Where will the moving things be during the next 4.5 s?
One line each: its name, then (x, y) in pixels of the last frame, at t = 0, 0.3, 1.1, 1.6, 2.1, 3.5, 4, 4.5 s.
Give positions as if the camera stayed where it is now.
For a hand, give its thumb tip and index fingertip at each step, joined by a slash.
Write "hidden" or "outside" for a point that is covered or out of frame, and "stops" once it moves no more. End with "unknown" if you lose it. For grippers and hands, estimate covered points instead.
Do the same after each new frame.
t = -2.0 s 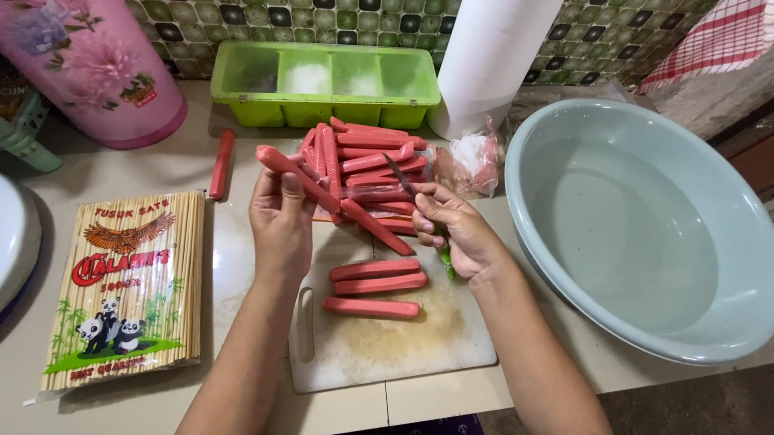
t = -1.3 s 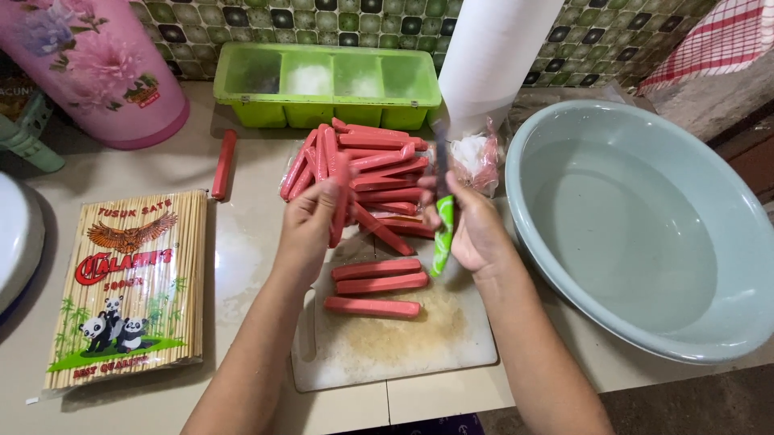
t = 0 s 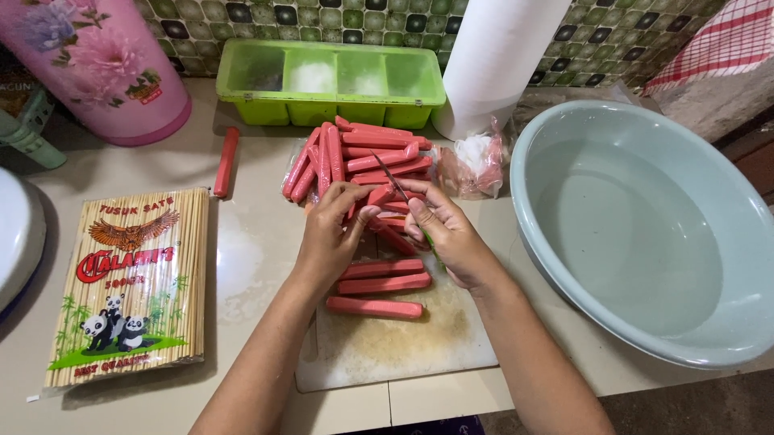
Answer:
small knife with green handle: (408, 204) (413, 208) (417, 204) (433, 196) (444, 190) (463, 166) (438, 185) (451, 173)
pink sausage: (369, 203) (373, 206) (345, 192) (311, 172) (296, 167) (362, 202) (398, 256) (400, 268)
clear plastic sausage casing: hidden hidden (382, 188) (396, 178) (396, 171) hidden hidden hidden
left hand: (376, 204)/(376, 186) (375, 206)/(385, 195) (346, 185)/(353, 172) (296, 166)/(291, 155) (280, 161)/(275, 150) (361, 203)/(345, 185) (399, 264)/(403, 241) (388, 268)/(397, 266)
right hand: (414, 200)/(396, 183) (417, 198)/(402, 185) (417, 194)/(407, 188) (436, 187)/(428, 174) (446, 181)/(439, 168) (453, 174)/(463, 168) (452, 198)/(449, 149) (458, 177)/(450, 153)

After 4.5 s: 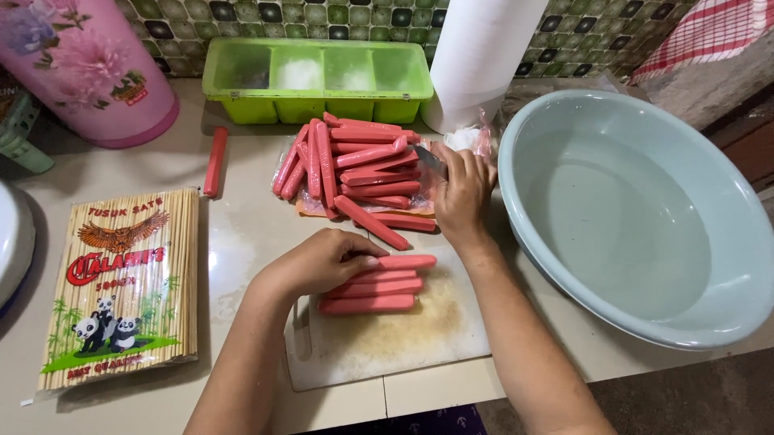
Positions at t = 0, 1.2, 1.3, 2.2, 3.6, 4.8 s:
small knife with green handle: (438, 167) (418, 219) (424, 206) (397, 202) (408, 183) (384, 208)
pink sausage: (371, 224) (362, 206) (360, 202) (334, 197) (332, 193) (361, 216)
left hand: (377, 262)/(387, 261) (358, 193)/(366, 188) (348, 186)/(362, 178) (357, 199)/(357, 172) (354, 197)/(348, 169) (379, 226)/(372, 210)
right hand: (446, 170)/(436, 147) (385, 235)/(389, 222) (385, 235)/(395, 195) (402, 204)/(383, 190) (401, 191)/(386, 173) (395, 203)/(382, 198)

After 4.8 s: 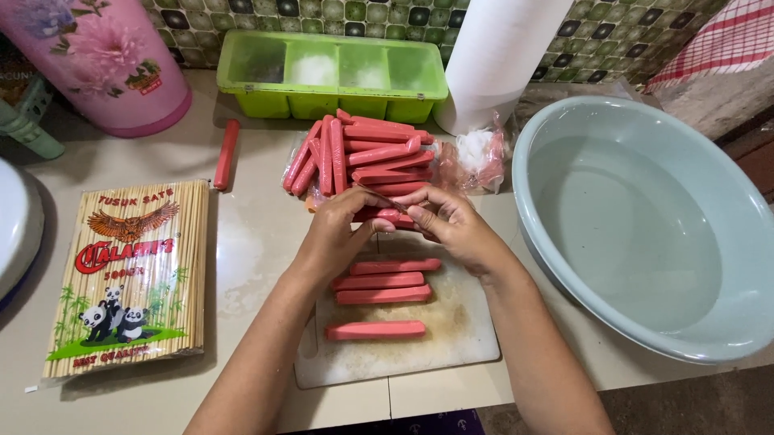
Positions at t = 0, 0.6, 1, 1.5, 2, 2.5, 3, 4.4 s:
small knife with green handle: (399, 207) (423, 206) (418, 205) (427, 209) (435, 202) (428, 201) (420, 194) (422, 202)
pink sausage: (377, 214) (385, 208) (383, 209) (388, 210) (380, 195) (379, 196) (382, 199) (384, 204)
left hand: (393, 225)/(386, 208) (388, 217)/(390, 200) (384, 212)/(388, 200) (388, 213)/(393, 199) (378, 200)/(386, 188) (384, 210)/(374, 191) (387, 211)/(378, 193) (384, 213)/(385, 198)
right hand: (411, 202)/(397, 197) (427, 199)/(416, 192) (418, 200)/(410, 199) (423, 200)/(418, 199) (435, 181)/(420, 185) (430, 186)/(411, 183) (422, 188)/(406, 170) (425, 196)/(412, 182)

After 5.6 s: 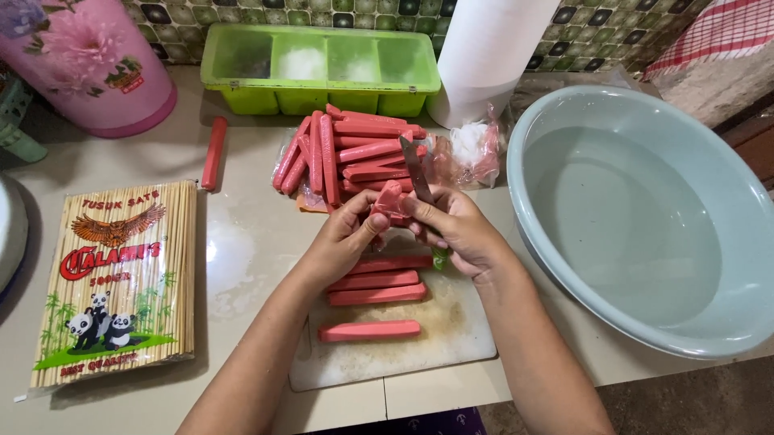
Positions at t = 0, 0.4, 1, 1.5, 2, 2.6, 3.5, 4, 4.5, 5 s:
small knife with green handle: (424, 199) (410, 205) (439, 187) (424, 196) (445, 181) (426, 204) (442, 168) (444, 181) (458, 176) (457, 167)
pink sausage: (385, 205) (351, 193) (346, 182) (332, 178) (313, 172) (334, 184) (386, 243) (385, 254) stops
clear plastic sausage casing: (394, 211) (382, 214) (408, 194) (399, 192) (390, 190) (390, 203) hidden hidden hidden hidden
left hand: (385, 213)/(395, 212) (345, 192)/(372, 204) (329, 176)/(339, 166) (319, 169)/(327, 164) (290, 160)/(304, 160) (321, 170)/(328, 170) (398, 254)/(397, 233) (397, 266)/(400, 246) (396, 262)/(396, 245) (386, 252)/(387, 244)
right hand: (404, 198)/(408, 209) (388, 212)/(395, 221) (419, 189)/(423, 198) (392, 210)/(407, 158) (411, 183)/(413, 178) (391, 211)/(390, 198) (430, 185)/(434, 151) (441, 188)/(440, 175) (444, 175)/(459, 169) (459, 169)/(457, 156)

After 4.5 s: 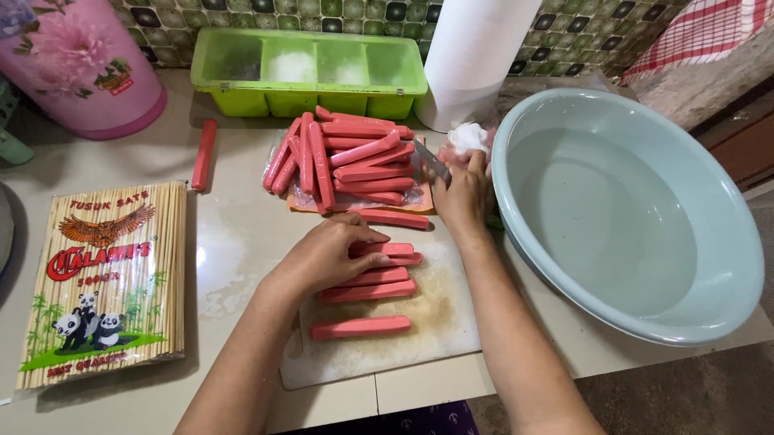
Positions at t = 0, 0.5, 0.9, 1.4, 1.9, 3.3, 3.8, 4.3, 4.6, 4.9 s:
small knife with green handle: (445, 176) (444, 167) (443, 167) (440, 166) (443, 164) (420, 165) (387, 194) (385, 191) (380, 187) (377, 181)
pink sausage: (377, 249) (376, 248) (379, 253) (378, 268) (367, 275) stops
pink sausage: (321, 164) (321, 164) (321, 164) (321, 164) (321, 164) (300, 189) (320, 182) (316, 181) (319, 182) (345, 203)
pink sausage: (368, 291) (368, 291) (368, 291) (367, 310) (367, 317) stops
pink sausage: (369, 277) (369, 277) (369, 277) (363, 296) (361, 303) stops
left hand: (385, 259)/(385, 243) (375, 249)/(376, 242) (375, 252)/(378, 246) (381, 260)/(379, 261) (345, 205)/(339, 208) (318, 179)/(298, 172) (331, 183)/(329, 169) (334, 185)/(327, 172) (339, 187)/(327, 174) (364, 208)/(361, 193)
right hand: (432, 175)/(446, 169) (446, 169)/(444, 156) (444, 168)/(443, 159) (440, 174)/(442, 165) (443, 167)/(446, 154) (404, 179)/(420, 151) (390, 198)/(382, 177) (386, 199)/(380, 176) (380, 197)/(375, 173) (382, 191)/(374, 170)

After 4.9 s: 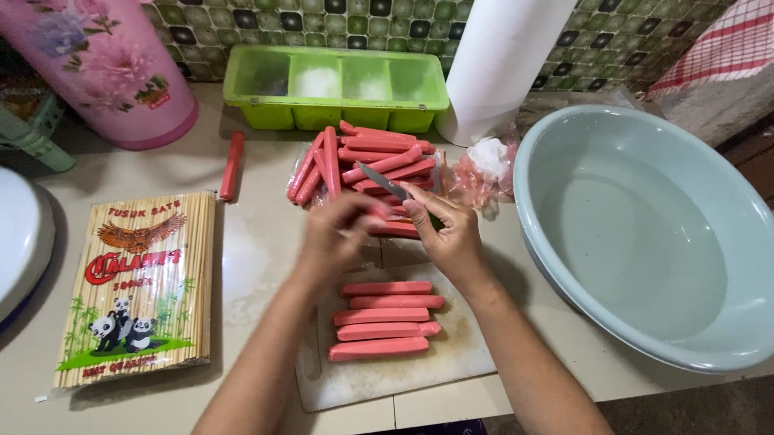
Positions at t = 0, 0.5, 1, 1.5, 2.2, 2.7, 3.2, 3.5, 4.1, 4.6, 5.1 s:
small knife with green handle: (402, 195) (412, 206) (386, 203) (389, 197) (412, 199) (420, 195) (417, 195) (420, 195) (446, 191) (449, 189) (424, 203)
pink sausage: (369, 215) (369, 201) (368, 212) (367, 214) (390, 206) (379, 205) (363, 196) (353, 193) (334, 180) (321, 177) (370, 199)
clear plastic sausage casing: hidden hidden hidden hidden hidden hidden (391, 191) (391, 187) (403, 179) (408, 179) hidden
left hand: (387, 220)/(384, 205) (370, 200)/(380, 195) (377, 204)/(371, 192) (381, 209)/(377, 191) (387, 222)/(388, 199) (378, 211)/(385, 188) (372, 202)/(366, 184) (369, 199)/(359, 183) (339, 181)/(325, 166) (328, 179)/(314, 164) (362, 199)/(372, 181)
right hand: (406, 204)/(398, 183) (414, 202)/(396, 185) (395, 208)/(379, 186) (401, 203)/(387, 188) (421, 199)/(407, 185) (425, 192)/(415, 179) (423, 191)/(413, 181) (425, 192)/(416, 180) (449, 181)/(443, 167) (451, 178)/(446, 168) (426, 196)/(412, 175)

